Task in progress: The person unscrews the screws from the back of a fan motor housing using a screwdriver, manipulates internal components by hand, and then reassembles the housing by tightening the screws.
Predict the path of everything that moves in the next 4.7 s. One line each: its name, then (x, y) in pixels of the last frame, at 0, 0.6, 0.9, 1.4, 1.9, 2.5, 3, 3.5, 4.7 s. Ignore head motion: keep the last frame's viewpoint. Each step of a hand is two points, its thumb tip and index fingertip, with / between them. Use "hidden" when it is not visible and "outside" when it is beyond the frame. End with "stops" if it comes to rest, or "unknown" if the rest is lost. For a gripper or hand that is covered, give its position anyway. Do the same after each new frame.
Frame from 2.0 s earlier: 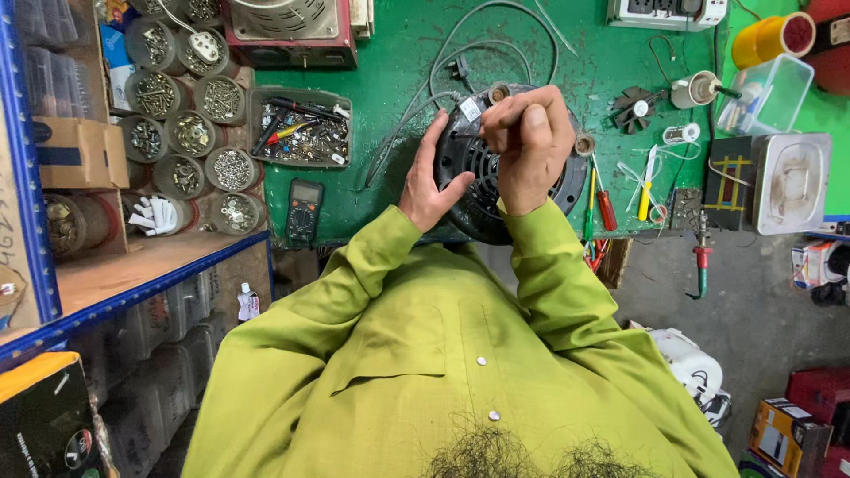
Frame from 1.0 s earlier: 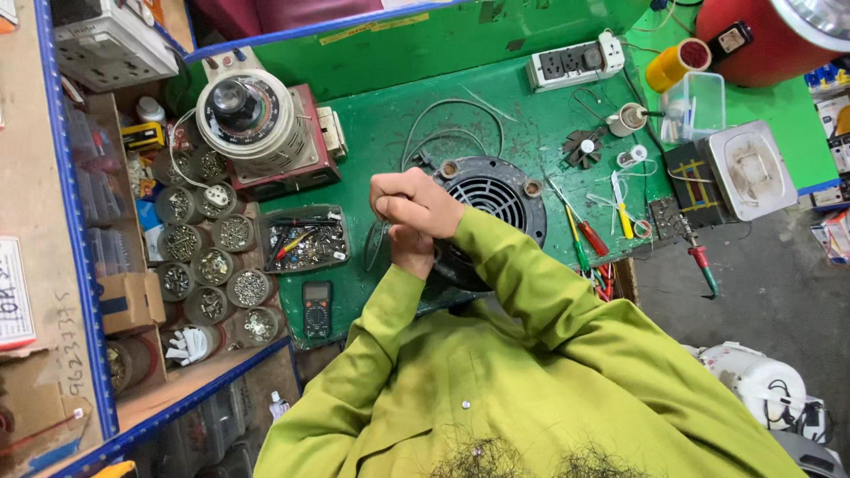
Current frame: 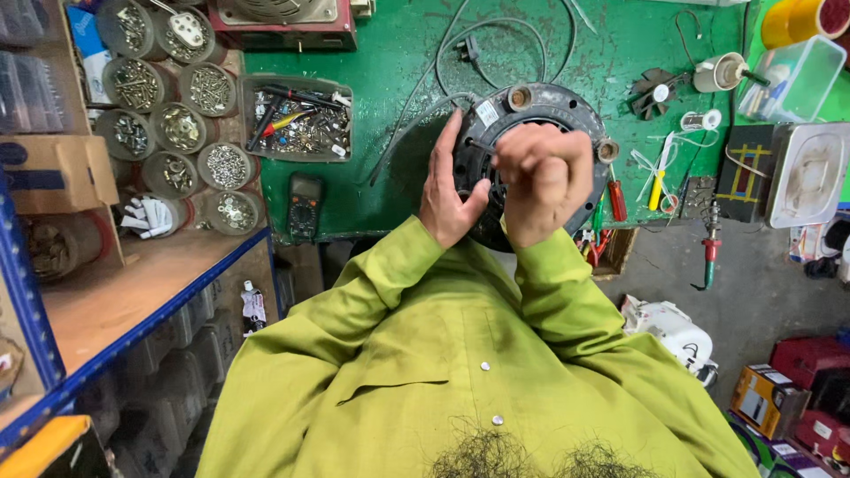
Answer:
left hand: (488, 184)/(457, 114) (484, 177)/(458, 113) (483, 180)/(460, 115) (483, 176)/(460, 112) (486, 168)/(459, 119) (472, 137)/(471, 132) (467, 128)/(466, 127) (474, 132)/(472, 129) (462, 133)/(467, 125)
right hand: (556, 154)/(525, 167) (523, 139)/(496, 152) (510, 123)/(492, 149) (489, 136)/(474, 110) (484, 127)/(459, 96) (500, 122)/(468, 129) (460, 139)/(437, 150) (476, 138)/(456, 159) (499, 147)/(461, 124)

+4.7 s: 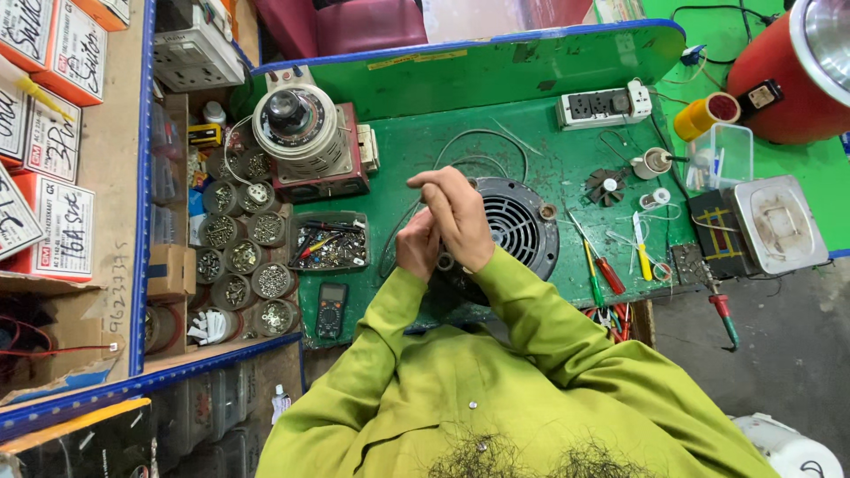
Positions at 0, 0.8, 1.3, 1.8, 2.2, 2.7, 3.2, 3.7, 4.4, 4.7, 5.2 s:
left hand: (440, 219)/(444, 215) (442, 226)/(433, 237) (444, 222)/(438, 233) (442, 216)/(444, 215) (434, 219)/(437, 223) (440, 222)/(439, 228) (436, 218)/(429, 223) (447, 211)/(436, 212) (435, 219)/(432, 220) (443, 216)/(435, 215) (444, 211)/(437, 203)
right hand: (429, 184)/(407, 177) (411, 201)/(397, 216) (427, 193)/(407, 193) (432, 177)/(410, 168) (425, 181)/(402, 176) (422, 197)/(404, 204) (425, 218)/(436, 215) (427, 205)/(442, 190) (426, 215)/(433, 215) (424, 219)/(433, 195) (422, 214)/(433, 188)

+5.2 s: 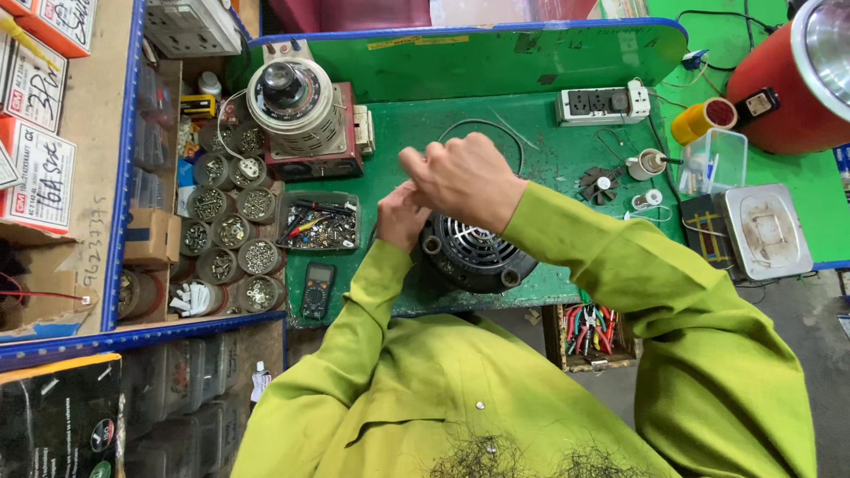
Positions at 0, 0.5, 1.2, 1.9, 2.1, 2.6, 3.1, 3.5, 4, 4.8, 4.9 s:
large red-handled screwdriver: hidden hidden hidden hidden hidden (422, 192) (434, 190) (449, 201) (478, 221) (492, 222) (508, 220)
left hand: (434, 197)/(428, 188) (433, 201)/(427, 200) (424, 205)/(425, 207) (433, 200)/(428, 191) (444, 200)/(443, 187) (429, 198)/(421, 199) (436, 200)/(437, 190) (442, 202)/(446, 194) (449, 210)/(455, 204) (453, 212)/(458, 194) (450, 208)/(458, 196)
right hand: (409, 193)/(421, 167) (419, 198)/(428, 180) (429, 204)/(431, 203) (433, 203)/(429, 173) (439, 173)/(466, 144) (423, 212)/(415, 175) (430, 200)/(422, 166) (441, 206)/(436, 174) (473, 232)/(470, 207) (492, 228)/(503, 203) (508, 218)/(524, 192)

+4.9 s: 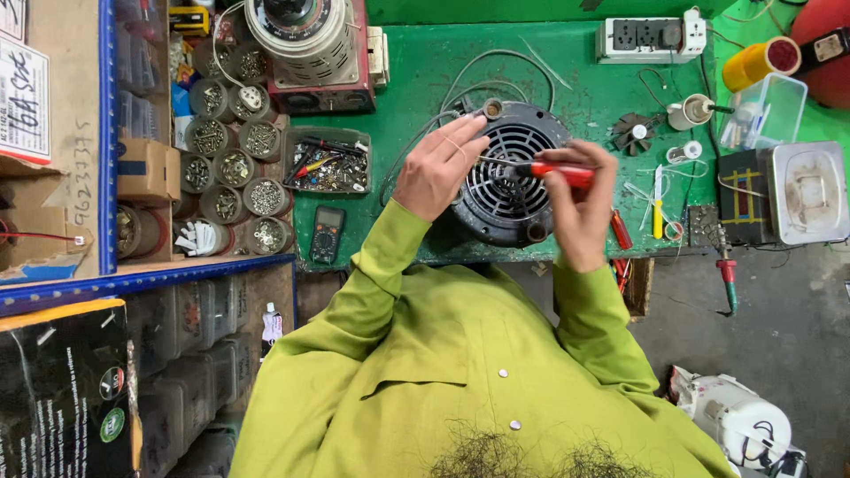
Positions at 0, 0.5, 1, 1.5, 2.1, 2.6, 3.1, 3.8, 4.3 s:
black round fan motor housing: (511, 173) (523, 174) (527, 177) (534, 173) (528, 175) (524, 163) (528, 159) (507, 183) (501, 185)
large red-handled screwdriver: (547, 170) (658, 227) (741, 270) (652, 371) (715, 156) (629, 99) (592, 83) (557, 82) hidden
left hand: (479, 152)/(491, 139) (528, 162)/(531, 157) (525, 185)/(537, 173) (479, 179)/(480, 148) (481, 165)/(482, 129) (516, 146)/(508, 102) (521, 142)/(514, 101) (540, 115)/(535, 110) (534, 114)/(525, 115)
right hand: (548, 168)/(571, 138) (510, 177)/(521, 158) (702, 272)/(705, 276) (644, 366)/(651, 366) (721, 155)/(748, 139) (635, 105)/(651, 91) (586, 87)/(583, 64) (597, 30)/(580, 8) (577, 27)/(565, 9)

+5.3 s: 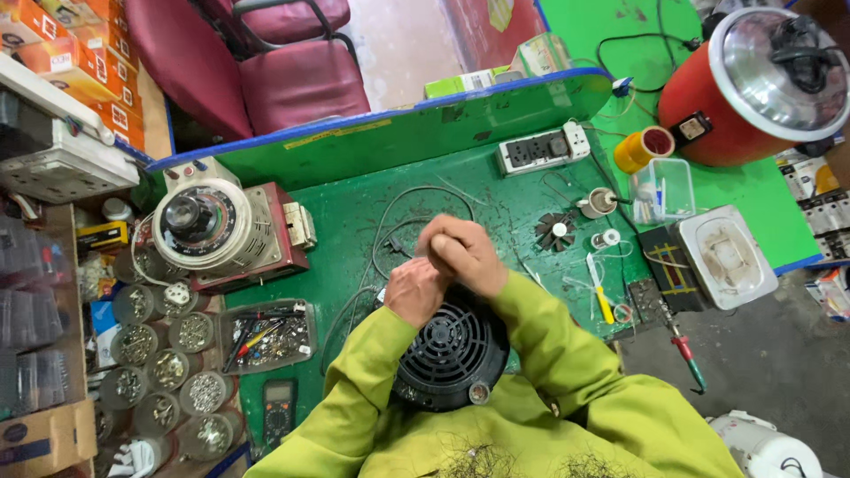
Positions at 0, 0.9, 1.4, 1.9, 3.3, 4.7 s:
right hand: (434, 238)/(420, 251) (449, 241)/(421, 237) (451, 236)/(425, 224) (447, 239)/(422, 219) (431, 275)/(455, 253) (450, 282)/(439, 276)

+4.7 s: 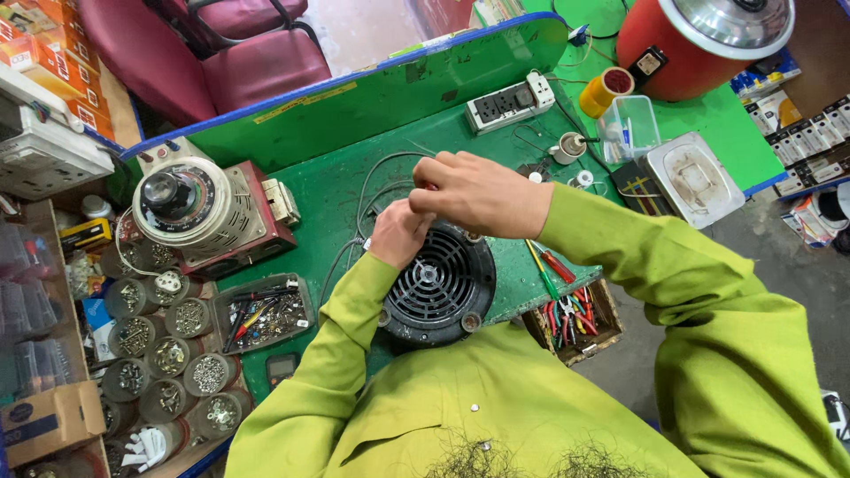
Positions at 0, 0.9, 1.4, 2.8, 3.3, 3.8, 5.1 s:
left hand: (435, 213)/(423, 219) (443, 218)/(430, 211) (440, 217)/(428, 213) (433, 212)/(430, 214) (443, 213)/(431, 201) (442, 212)/(427, 203) (439, 215)/(430, 213)
right hand: (431, 206)/(420, 200) (430, 202)/(440, 188) (433, 203)/(441, 192) (430, 200)/(436, 149) (652, 62)/(658, 11) outside (435, 201)/(442, 183)

